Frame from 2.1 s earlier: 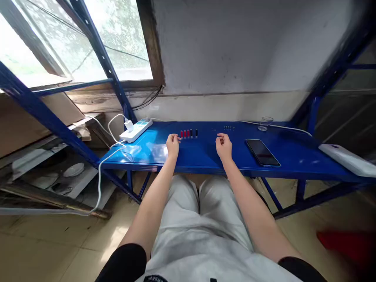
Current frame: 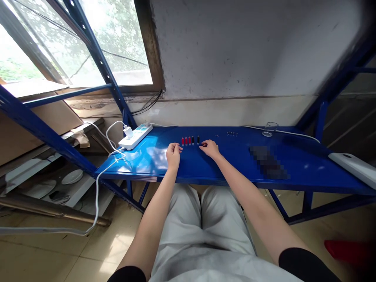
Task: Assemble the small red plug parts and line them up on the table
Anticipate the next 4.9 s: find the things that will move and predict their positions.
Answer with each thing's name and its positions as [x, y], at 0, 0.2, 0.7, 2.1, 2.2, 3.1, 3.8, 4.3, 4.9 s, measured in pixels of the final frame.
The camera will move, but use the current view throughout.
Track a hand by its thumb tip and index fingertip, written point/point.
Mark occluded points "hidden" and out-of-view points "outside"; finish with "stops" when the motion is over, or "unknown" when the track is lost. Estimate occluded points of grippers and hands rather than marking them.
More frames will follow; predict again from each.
small black plug: [198, 139] [198, 139] [198, 140] [202, 150] stops
left hand: [177, 146]/[179, 146] [177, 146]/[179, 146] [177, 145]/[179, 145] [199, 147]/[198, 146] [199, 147]/[199, 146] [199, 147]/[199, 148] [198, 146]/[198, 150] [199, 148]/[199, 146] [198, 146]/[198, 150]
right hand: [200, 146]/[201, 145] [198, 145]/[200, 144] [197, 144]/[199, 144] [209, 146]/[207, 146] [209, 145]/[207, 150] [208, 145]/[208, 152] stops

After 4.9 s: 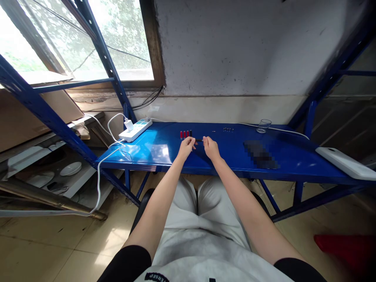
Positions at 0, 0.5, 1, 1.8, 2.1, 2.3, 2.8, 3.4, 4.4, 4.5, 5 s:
small black plug: [199, 140] [198, 140] [196, 140] [196, 142] [196, 142] [196, 141] [198, 140] [214, 132] stops
left hand: [195, 139]/[196, 142] [194, 137]/[194, 144] [190, 135]/[191, 141] [195, 138]/[194, 141] [195, 139]/[194, 142] [196, 139]/[195, 143] [195, 139]/[197, 138] [193, 140]/[196, 142] [190, 139]/[193, 141] [188, 138]/[191, 140] [182, 137]/[186, 139]
right hand: [204, 138]/[204, 145] [203, 138]/[204, 146] [205, 137]/[206, 145] [198, 143]/[198, 144] [198, 143]/[198, 144] [197, 144]/[198, 145] [197, 143]/[200, 145] [213, 135]/[214, 136] [216, 137]/[217, 135] [218, 137]/[219, 133] [196, 141]/[196, 136]

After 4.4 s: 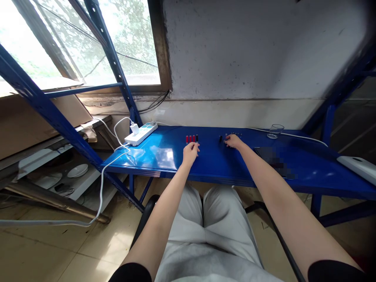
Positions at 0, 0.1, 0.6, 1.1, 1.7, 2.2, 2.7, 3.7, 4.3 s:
small black plug: [197, 138] [197, 138] [197, 138] [197, 139] [203, 138] [203, 143] stops
left hand: [197, 144]/[200, 146] [194, 143]/[198, 146] [189, 142]/[193, 144] [188, 143]/[192, 144] [192, 141]/[195, 144] [201, 144]/[200, 140] [201, 145]/[202, 142] [203, 144]/[203, 145] [200, 142]/[200, 150]
right hand: [223, 143]/[225, 140] [225, 142]/[226, 138] [203, 146]/[202, 141] [196, 143]/[197, 138] [201, 142]/[201, 139] [209, 146]/[204, 141] [211, 143]/[208, 136] [211, 142]/[209, 148] [209, 142]/[208, 150]

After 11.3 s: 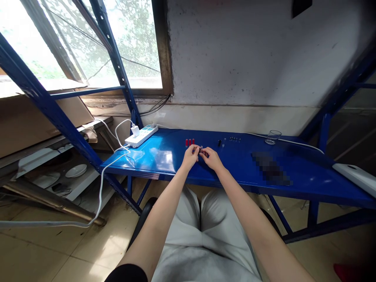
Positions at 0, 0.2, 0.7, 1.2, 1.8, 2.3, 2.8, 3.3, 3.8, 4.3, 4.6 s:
small black plug: [200, 150] [201, 152] [206, 150] [220, 147] stops
small red plug: [193, 142] [193, 142] [193, 142] [193, 142] [193, 142] [193, 142] [193, 142] [193, 142] [193, 143] [198, 145] [199, 147]
left hand: [200, 148]/[200, 149] [200, 148]/[201, 149] [195, 147]/[196, 148] [195, 148]/[195, 149] [196, 148]/[196, 149] [196, 149]/[196, 149] [186, 146]/[186, 146] stops
right hand: [200, 153]/[199, 154] [199, 154]/[199, 156] [204, 150]/[205, 153] [220, 148]/[221, 151] [220, 147]/[221, 149] [223, 148]/[224, 149] [222, 148]/[225, 149] [195, 149]/[196, 147] [191, 147]/[193, 146] [198, 146]/[199, 147] [205, 147]/[203, 145]

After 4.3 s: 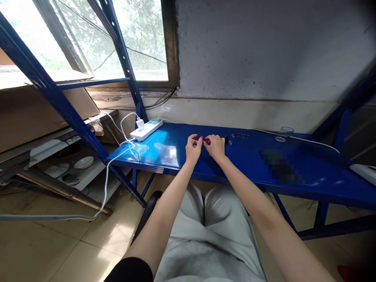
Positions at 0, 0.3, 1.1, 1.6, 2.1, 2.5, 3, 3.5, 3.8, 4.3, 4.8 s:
small red plug: [205, 139] [207, 142] [207, 143] [206, 144] [203, 147] [203, 147] [205, 147] [224, 142] [227, 142] stops
right hand: [205, 141]/[206, 142] [212, 142]/[210, 141] [212, 141]/[212, 148] [214, 141]/[212, 143] [205, 147]/[205, 149] [204, 148]/[203, 150] [203, 149]/[203, 151] [220, 144]/[222, 146] [225, 145]/[227, 147] [226, 145]/[228, 147] [231, 146]/[232, 146]

